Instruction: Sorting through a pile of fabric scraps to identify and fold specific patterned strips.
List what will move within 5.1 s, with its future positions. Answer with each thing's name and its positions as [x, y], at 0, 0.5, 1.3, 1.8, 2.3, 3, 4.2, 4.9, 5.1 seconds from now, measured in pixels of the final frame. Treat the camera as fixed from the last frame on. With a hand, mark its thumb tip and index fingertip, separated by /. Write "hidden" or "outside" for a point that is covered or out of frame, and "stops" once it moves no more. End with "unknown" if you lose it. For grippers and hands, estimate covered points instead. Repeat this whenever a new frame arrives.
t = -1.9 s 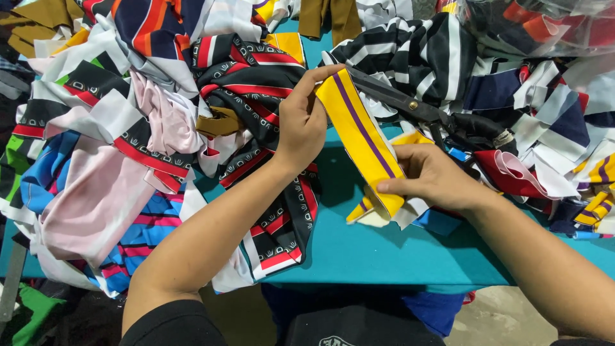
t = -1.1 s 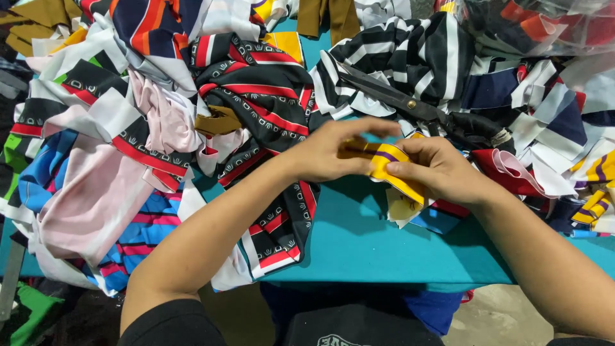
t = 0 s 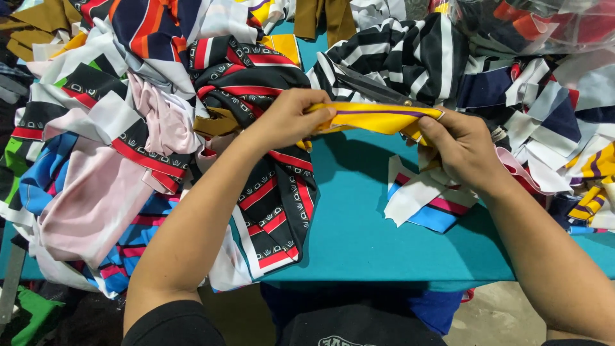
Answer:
yellow fabric strip with purple stripe: [375, 118] [369, 148] [368, 106] [377, 101] [375, 98] [368, 147] stops
left hand: [327, 112]/[335, 116] [379, 157]/[395, 139] [327, 91]/[331, 85] [331, 97]/[334, 91] [330, 96]/[333, 92] [377, 164]/[371, 151] [380, 150]/[394, 129] [360, 150]/[376, 134] [360, 153]/[379, 144]
right hand: [414, 121]/[407, 136] [388, 152]/[381, 156] [402, 138]/[401, 121] [431, 120]/[437, 86] [441, 106]/[431, 96] [421, 114]/[415, 113] [394, 128]/[390, 123] [399, 119]/[396, 121] [398, 123]/[393, 121]

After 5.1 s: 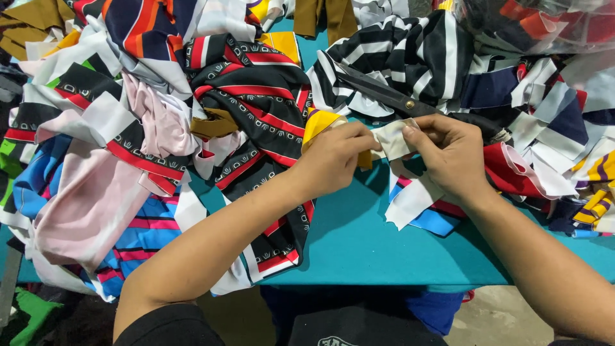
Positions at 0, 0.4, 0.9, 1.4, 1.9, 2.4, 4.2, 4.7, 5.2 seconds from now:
yellow fabric strip with purple stripe: [367, 150] [372, 149] [370, 154] [374, 154] [370, 159] [375, 159] [402, 201] [487, 228] [443, 153]
left hand: [361, 155]/[380, 147] [372, 150]/[388, 125] [376, 153]/[390, 127] [378, 151]/[384, 129] [380, 151]/[387, 137] [379, 149]/[381, 131] [348, 206]/[358, 207] [349, 218]/[357, 206] [285, 148]/[299, 147]
right hand: [400, 125]/[394, 122] [391, 143]/[382, 140] [391, 137]/[383, 139] [390, 134]/[383, 136] [393, 129]/[387, 132] [392, 138]/[382, 139] [510, 230]/[496, 207] unknown

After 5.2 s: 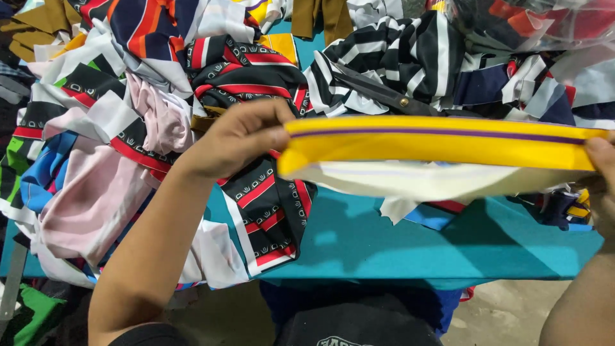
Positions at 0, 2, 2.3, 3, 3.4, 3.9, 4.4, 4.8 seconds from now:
yellow fabric strip with purple stripe: [437, 146] [476, 130] [482, 129] [374, 149] [370, 157] [365, 160] stops
left hand: [282, 139]/[296, 138] [355, 177]/[366, 163] [373, 175]/[382, 160] [365, 148]/[365, 149] [360, 153]/[363, 147] [359, 154]/[361, 147] [348, 142]/[354, 135] [348, 147]/[352, 142]

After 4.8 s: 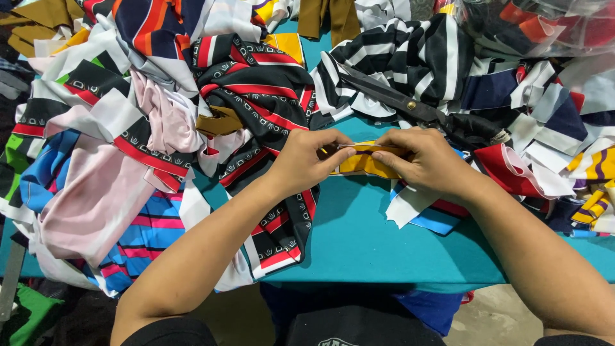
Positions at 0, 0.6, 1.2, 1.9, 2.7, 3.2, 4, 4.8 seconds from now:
yellow fabric strip with purple stripe: [365, 161] [373, 161] [388, 162] [376, 136] [347, 115] [348, 115] [346, 116] [370, 136]
left hand: [352, 151]/[356, 146] [337, 160]/[338, 159] [341, 160]/[341, 158] [290, 95]/[297, 102] [233, 64]/[238, 63] [227, 63]/[232, 62] [226, 64]/[231, 63] [288, 84]/[293, 91]
right hand: [375, 154]/[370, 152] [403, 166]/[404, 159] [427, 163]/[427, 156] [446, 172]/[442, 168] [452, 163]/[438, 158] [455, 161]/[441, 155] [454, 174]/[446, 157] [461, 134]/[448, 125]

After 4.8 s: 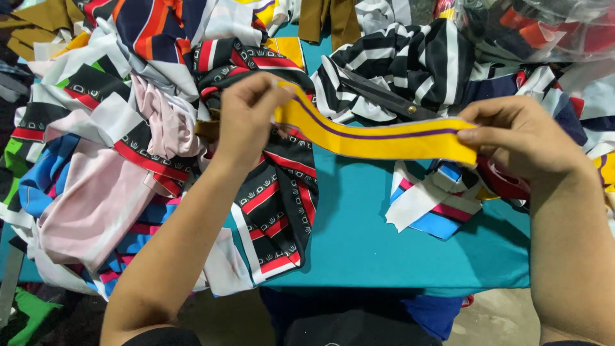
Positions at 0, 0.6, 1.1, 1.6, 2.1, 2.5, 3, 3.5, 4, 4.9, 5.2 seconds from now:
yellow fabric strip with purple stripe: [370, 140] [418, 155] [426, 151] [423, 156] [422, 163] [410, 159] [401, 151] [382, 148] [378, 139] [345, 138] [367, 159]
left hand: [289, 88]/[294, 95] [416, 131]/[394, 147] [435, 133]/[416, 137] [429, 120]/[435, 110] [420, 151]/[439, 135] [405, 156]/[395, 162] [360, 143]/[356, 146] [334, 141]/[340, 133] [337, 144]/[340, 124] [314, 100]/[316, 96] [359, 139]/[358, 133]
right hand: [461, 138]/[448, 129] [426, 147]/[416, 151] [430, 137]/[422, 142] [429, 132]/[420, 142] [430, 154]/[419, 156] [447, 146]/[434, 146] [449, 146]/[441, 150] [421, 150]/[413, 140] [434, 138]/[428, 131] [390, 160]/[383, 160] [380, 156]/[372, 159]

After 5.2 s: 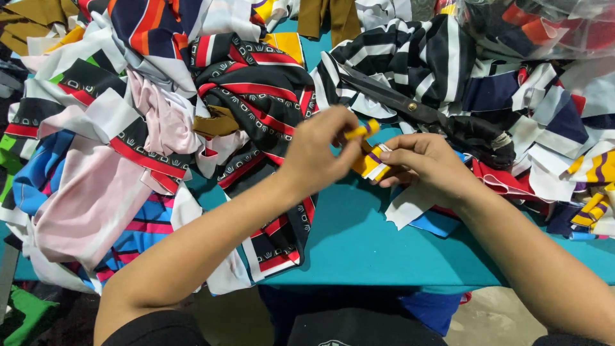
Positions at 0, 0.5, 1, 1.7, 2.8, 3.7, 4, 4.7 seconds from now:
yellow fabric strip with purple stripe: [367, 157] [378, 153] [374, 172] [378, 149] [387, 141] [381, 138] [382, 140] [380, 152]
left hand: [359, 136]/[358, 130] [383, 164]/[383, 157] [360, 161]/[386, 130] [356, 149]/[365, 142] [392, 177]/[396, 157] [385, 168]/[392, 160] [381, 171]/[391, 164] [376, 170]/[383, 157]
right hand: [379, 154]/[372, 157] [389, 143]/[377, 148] [378, 168]/[372, 166] [390, 149]/[385, 132] [387, 141]/[380, 135] [383, 140]/[376, 132] [386, 142]/[377, 132] [432, 173]/[439, 127]

